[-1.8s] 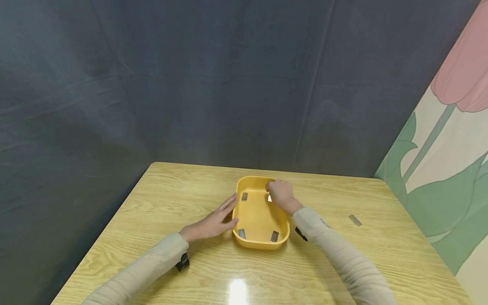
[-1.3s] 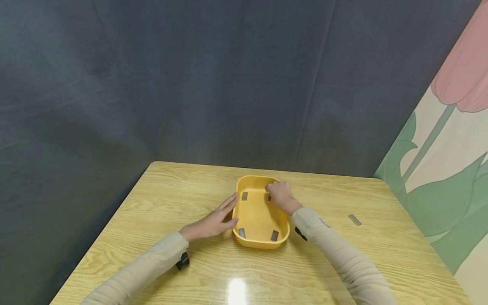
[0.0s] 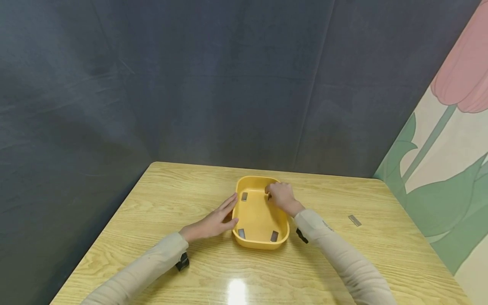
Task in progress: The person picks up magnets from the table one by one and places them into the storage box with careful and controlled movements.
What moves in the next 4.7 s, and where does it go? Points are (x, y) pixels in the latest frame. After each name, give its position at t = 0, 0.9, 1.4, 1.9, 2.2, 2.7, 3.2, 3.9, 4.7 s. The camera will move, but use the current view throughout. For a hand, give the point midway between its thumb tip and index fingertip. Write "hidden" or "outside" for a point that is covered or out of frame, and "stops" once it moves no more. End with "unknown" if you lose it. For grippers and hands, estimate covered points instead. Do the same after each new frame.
right hand: (276, 196) (278, 195) (274, 197) (275, 195) (276, 196) (276, 197) (279, 199) (281, 202) (285, 206)

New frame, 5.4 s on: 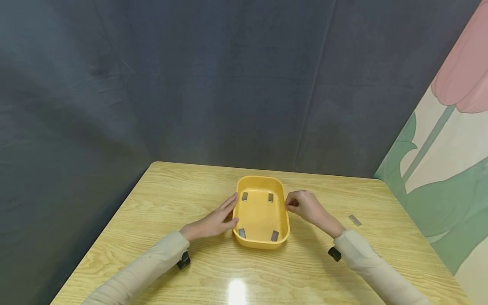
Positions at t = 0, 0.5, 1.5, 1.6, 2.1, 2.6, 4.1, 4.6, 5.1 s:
right hand: (291, 208) (297, 209) (313, 212) (314, 212) (322, 213) (328, 215) (359, 217) (360, 220) (361, 221)

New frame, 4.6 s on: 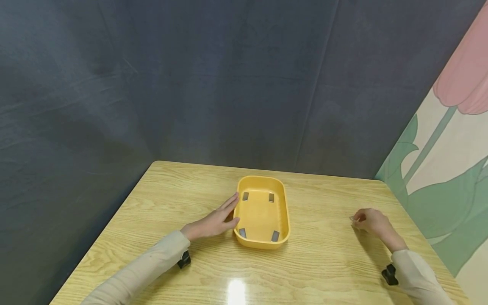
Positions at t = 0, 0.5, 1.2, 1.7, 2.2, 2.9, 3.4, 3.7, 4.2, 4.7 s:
small gray rectangular magnet: (355, 220) (355, 221) (354, 222) (353, 223) (351, 222) (343, 223) (340, 222) (337, 220) (331, 218) (325, 216)
right hand: (360, 221) (361, 222) (362, 225) (361, 226) (359, 227) (352, 227) (347, 226) (345, 223) (337, 222) (331, 220)

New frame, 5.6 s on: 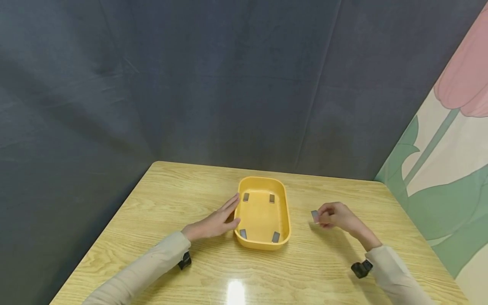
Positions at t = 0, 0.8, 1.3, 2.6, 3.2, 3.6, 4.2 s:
small gray rectangular magnet: (315, 216) (307, 214) (302, 211) (285, 207) (278, 209) (274, 210) (268, 213)
right hand: (322, 218) (313, 214) (309, 213) (289, 206) (284, 206) (280, 207) (274, 210)

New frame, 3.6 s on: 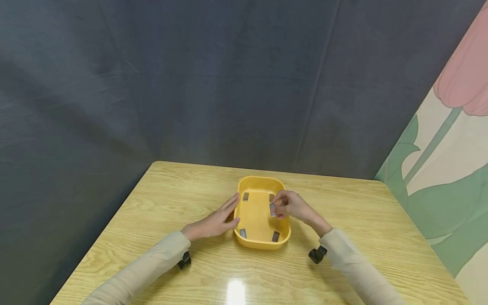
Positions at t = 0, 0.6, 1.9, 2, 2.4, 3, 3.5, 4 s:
small gray rectangular magnet: (273, 209) (267, 213) (259, 215) stops
right hand: (279, 207) (273, 210) (263, 211) (263, 211) (264, 210) (266, 210) (266, 209) (267, 205)

